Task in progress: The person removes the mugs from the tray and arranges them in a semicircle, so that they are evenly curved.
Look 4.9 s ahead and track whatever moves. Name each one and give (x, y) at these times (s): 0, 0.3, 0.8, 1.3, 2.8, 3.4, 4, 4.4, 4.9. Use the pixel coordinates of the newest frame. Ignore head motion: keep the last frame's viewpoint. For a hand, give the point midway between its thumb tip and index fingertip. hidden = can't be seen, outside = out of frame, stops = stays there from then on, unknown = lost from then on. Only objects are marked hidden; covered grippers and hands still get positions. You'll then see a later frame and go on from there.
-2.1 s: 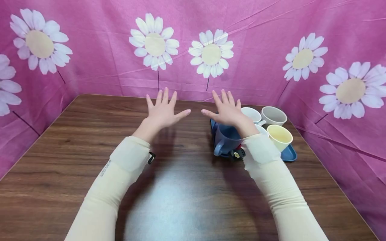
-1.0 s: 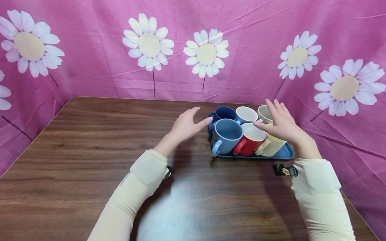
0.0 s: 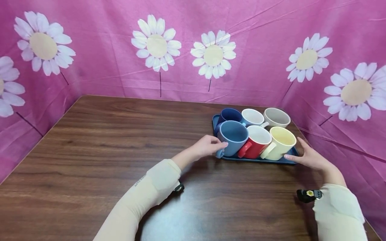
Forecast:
steel blue mug: (232, 138) (232, 138) (232, 138) (233, 138) (190, 131) (154, 121) (136, 103) (135, 94) (137, 92)
left hand: (230, 149) (232, 150) (232, 149) (232, 149) (185, 141) (152, 129) (134, 108) (134, 98) (136, 96)

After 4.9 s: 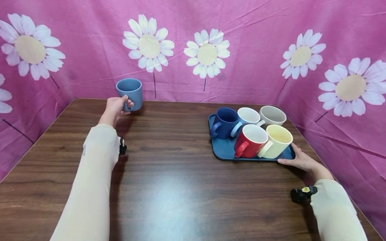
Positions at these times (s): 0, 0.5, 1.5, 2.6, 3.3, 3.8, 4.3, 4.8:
left hand: (129, 98) (128, 100) (130, 102) (119, 88) (143, 78) (166, 79) (184, 95) (201, 108)

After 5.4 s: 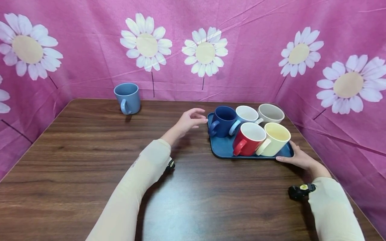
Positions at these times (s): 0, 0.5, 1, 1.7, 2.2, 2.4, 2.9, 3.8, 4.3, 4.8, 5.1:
navy blue mug: (223, 121) (223, 121) (224, 121) (224, 122) (222, 119) (222, 116) (204, 109) (160, 112) (150, 112) (148, 109) (147, 106)
left hand: (210, 115) (219, 123) (223, 125) (223, 125) (222, 123) (220, 119) (203, 113) (158, 118) (146, 118) (146, 113) (146, 110)

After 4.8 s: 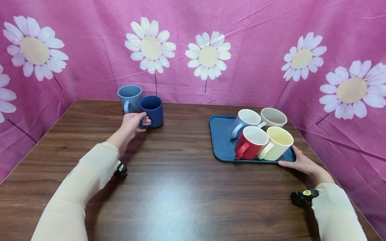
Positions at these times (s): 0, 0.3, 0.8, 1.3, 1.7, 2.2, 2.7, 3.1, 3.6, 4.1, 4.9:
left hand: (149, 115) (149, 112) (149, 110) (149, 110) (150, 109) (150, 108) (143, 107) (141, 104) (148, 98) (165, 95) (210, 114)

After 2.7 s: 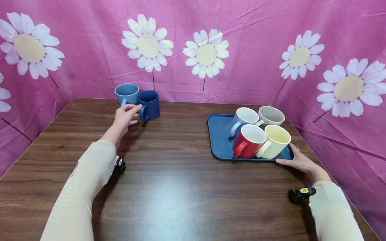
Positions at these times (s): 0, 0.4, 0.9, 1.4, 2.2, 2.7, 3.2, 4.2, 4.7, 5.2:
left hand: (141, 105) (138, 102) (146, 97) (162, 93) (208, 112) (230, 127) (237, 135) (252, 148) stops

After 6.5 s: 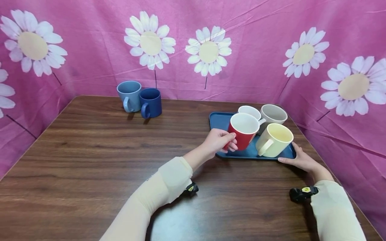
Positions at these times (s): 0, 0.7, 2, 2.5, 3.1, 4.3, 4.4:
red mug with white interior: (243, 131) (212, 128) (166, 111) (164, 113) stops
left hand: (242, 139) (208, 138) (163, 117) (161, 118) (159, 116) (156, 114) (155, 114)

